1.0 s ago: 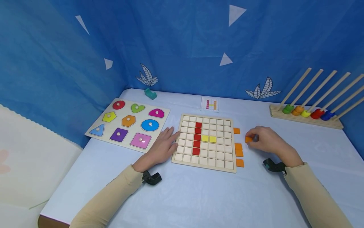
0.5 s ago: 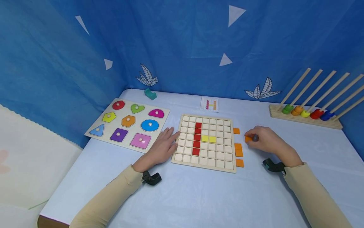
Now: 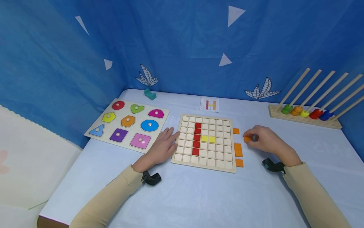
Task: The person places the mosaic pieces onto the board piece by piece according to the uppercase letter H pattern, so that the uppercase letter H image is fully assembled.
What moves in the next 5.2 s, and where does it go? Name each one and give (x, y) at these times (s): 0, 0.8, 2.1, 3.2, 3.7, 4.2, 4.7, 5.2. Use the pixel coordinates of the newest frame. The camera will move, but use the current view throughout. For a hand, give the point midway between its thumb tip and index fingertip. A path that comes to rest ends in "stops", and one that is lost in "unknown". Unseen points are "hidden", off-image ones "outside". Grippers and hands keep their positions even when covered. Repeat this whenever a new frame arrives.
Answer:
orange square mosaic tile: (247, 139) (234, 131) (219, 127) stops
right hand: (247, 141) (235, 133) (219, 128) (219, 129) (229, 129) (235, 131) stops

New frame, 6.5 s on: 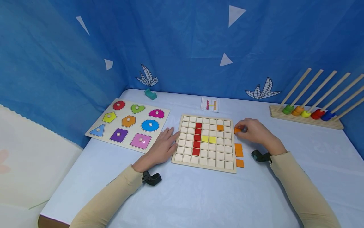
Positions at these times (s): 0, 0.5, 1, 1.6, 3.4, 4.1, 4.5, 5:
orange square mosaic tile: (237, 130) (237, 130) (229, 131) (221, 132) stops
right hand: (237, 132) (236, 132) (228, 134) (220, 135) (226, 136) (237, 144) (239, 147) (239, 146)

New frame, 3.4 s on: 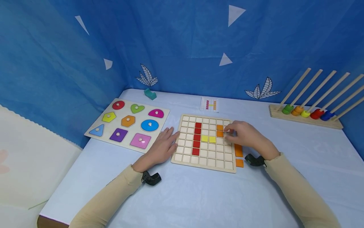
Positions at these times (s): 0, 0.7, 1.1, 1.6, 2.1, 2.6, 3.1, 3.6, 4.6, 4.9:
orange square mosaic tile: (238, 148) (238, 148) (238, 148) (238, 145) (238, 145) (237, 144) (238, 143) (240, 143) (227, 140) (222, 139)
right hand: (225, 136) (236, 144) (239, 146) (239, 146) (238, 147) (237, 146) (238, 146) (239, 146) (226, 143) (221, 142)

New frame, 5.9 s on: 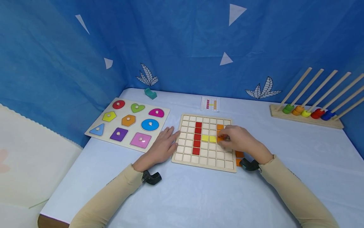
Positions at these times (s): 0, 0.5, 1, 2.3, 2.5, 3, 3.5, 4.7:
orange square mosaic tile: (240, 155) (240, 155) (240, 155) (239, 150) (239, 151) (239, 151) (240, 150) (222, 146)
right hand: (219, 142) (226, 143) (237, 148) (238, 153) (238, 153) (239, 154) (239, 153) (220, 149)

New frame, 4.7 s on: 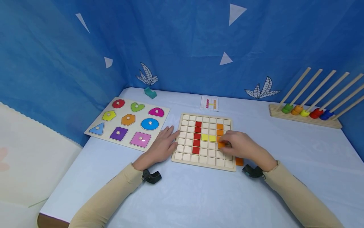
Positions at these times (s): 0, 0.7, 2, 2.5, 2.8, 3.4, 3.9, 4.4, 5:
orange square mosaic tile: (239, 162) (239, 162) (239, 162) (239, 161) (240, 161) (240, 158) (240, 157) (240, 156) (236, 154)
right hand: (220, 148) (219, 148) (235, 155) (237, 162) (237, 162) (239, 161) (240, 160) (240, 159) (235, 157)

